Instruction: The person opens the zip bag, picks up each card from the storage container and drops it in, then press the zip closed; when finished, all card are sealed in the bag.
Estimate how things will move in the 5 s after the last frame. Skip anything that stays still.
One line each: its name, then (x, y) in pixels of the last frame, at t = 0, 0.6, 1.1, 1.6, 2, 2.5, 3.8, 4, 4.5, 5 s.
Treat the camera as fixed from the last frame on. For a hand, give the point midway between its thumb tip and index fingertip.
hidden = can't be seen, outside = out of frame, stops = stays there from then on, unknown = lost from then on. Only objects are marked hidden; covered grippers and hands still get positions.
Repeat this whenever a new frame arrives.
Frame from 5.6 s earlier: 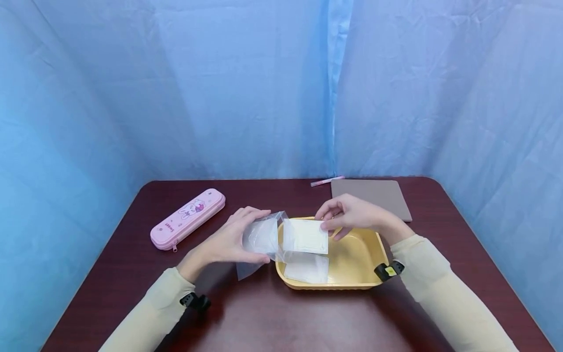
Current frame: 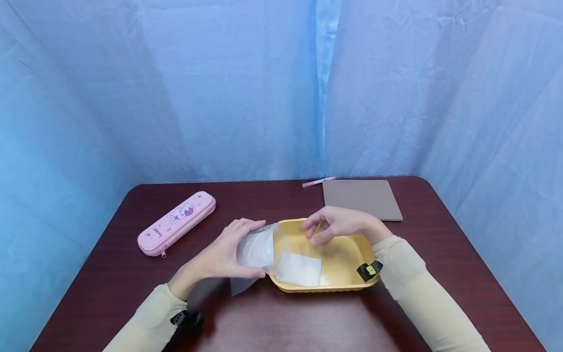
white paper card: (299, 269) (299, 269) (299, 269) (300, 269) (300, 271) (301, 270) (302, 268) (302, 265) (301, 253) (314, 238)
right hand: (311, 237) (311, 248) (310, 251) (310, 255) (309, 259) (309, 261) (311, 256) (310, 253) (312, 244) (332, 231)

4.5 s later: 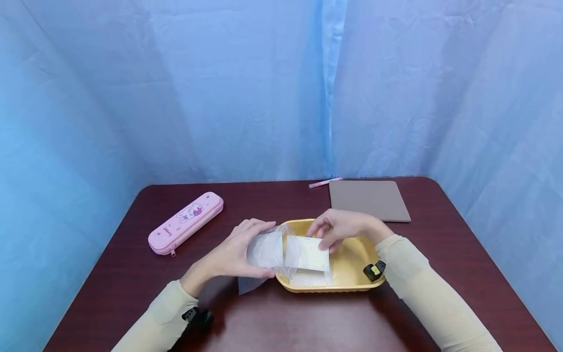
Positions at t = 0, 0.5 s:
white paper card: (307, 253) (320, 239)
right hand: (318, 244) (339, 232)

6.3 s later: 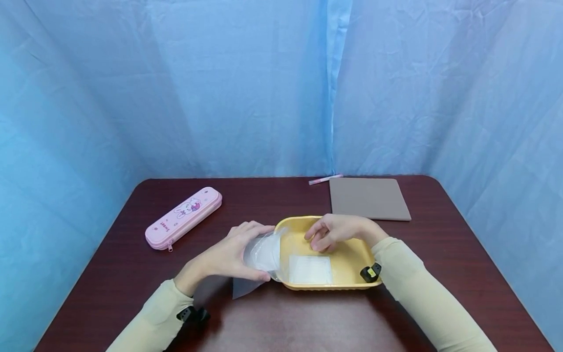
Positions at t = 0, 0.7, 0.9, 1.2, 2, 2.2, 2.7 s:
white paper card: (310, 270) (310, 270) (311, 268) (311, 268) (309, 260) (309, 256) (313, 235)
right hand: (315, 244) (317, 258) (320, 259) (319, 259) (320, 250) (321, 246) (326, 226)

